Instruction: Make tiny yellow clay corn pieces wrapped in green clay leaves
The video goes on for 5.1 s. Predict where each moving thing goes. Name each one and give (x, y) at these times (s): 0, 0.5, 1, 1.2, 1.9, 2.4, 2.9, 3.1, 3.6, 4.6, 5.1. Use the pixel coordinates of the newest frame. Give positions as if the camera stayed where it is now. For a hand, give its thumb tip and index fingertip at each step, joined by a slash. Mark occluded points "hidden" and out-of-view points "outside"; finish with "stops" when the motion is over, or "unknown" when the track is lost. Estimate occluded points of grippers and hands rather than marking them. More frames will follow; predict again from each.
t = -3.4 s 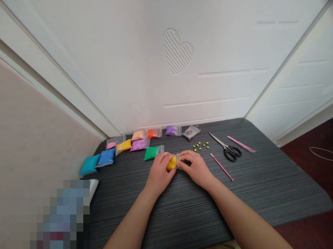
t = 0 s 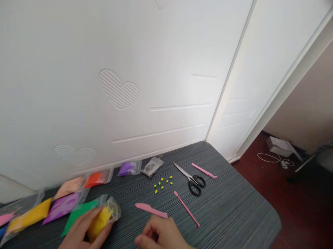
small zip bag of yellow clay: hidden hidden hidden (84, 227) (85, 221) (91, 218) stops
tiny lump of yellow clay: hidden hidden hidden hidden hidden (131, 248) (126, 243) hidden hidden (129, 236) (130, 226)

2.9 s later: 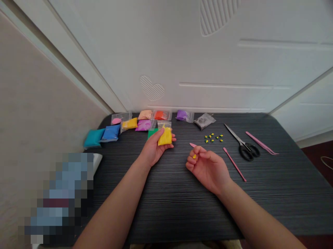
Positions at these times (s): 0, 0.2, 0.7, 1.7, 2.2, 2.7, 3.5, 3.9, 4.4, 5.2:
small zip bag of yellow clay: (165, 135) (165, 135) (165, 135) (166, 136) (166, 136) (165, 136) (176, 141) (184, 148) (184, 151) (185, 151)
tiny lump of yellow clay: (195, 157) hidden hidden (197, 154) (194, 150) (189, 154) (181, 160) stops
left hand: (164, 130)/(171, 130) (164, 130)/(171, 130) (164, 130)/(172, 130) (164, 131)/(171, 130) (164, 131)/(171, 130) (163, 130)/(171, 130) (178, 146)/(177, 136) (180, 152)/(187, 143) (182, 155)/(188, 145) (184, 156)/(189, 145)
right hand: (199, 154)/(200, 153) (195, 154)/(198, 151) (198, 155)/(198, 146) (197, 152)/(195, 147) (197, 148)/(192, 147) (193, 150)/(194, 153) (192, 154)/(187, 150) (193, 153)/(190, 148) (193, 155)/(188, 151) (193, 155)/(189, 151)

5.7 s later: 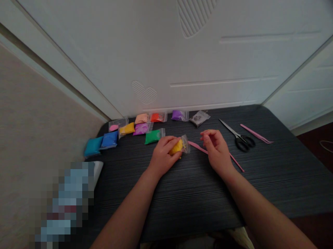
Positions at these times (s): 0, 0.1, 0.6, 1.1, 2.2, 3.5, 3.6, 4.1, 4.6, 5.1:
small zip bag of yellow clay: (180, 145) (179, 145) (165, 135) (164, 134) (165, 134) (178, 145) (179, 146) (182, 149) (176, 143) (164, 136)
tiny lump of yellow clay: (181, 158) (181, 158) (179, 158) hidden (199, 144) (187, 156) stops
left hand: (180, 150)/(181, 139) (180, 151)/(181, 139) (170, 137)/(165, 131) (168, 137)/(165, 131) (169, 137)/(168, 132) (178, 150)/(178, 137) (180, 153)/(181, 139) (181, 155)/(185, 143) (178, 149)/(177, 137) (169, 139)/(165, 131)
right hand: (205, 137)/(203, 136) (204, 136)/(201, 137) (182, 160)/(178, 158) (183, 154)/(180, 154) (199, 143)/(197, 141) (194, 147)/(188, 143) (193, 147)/(188, 144) (189, 153)/(186, 150) (204, 136)/(202, 135) (189, 157)/(186, 157)

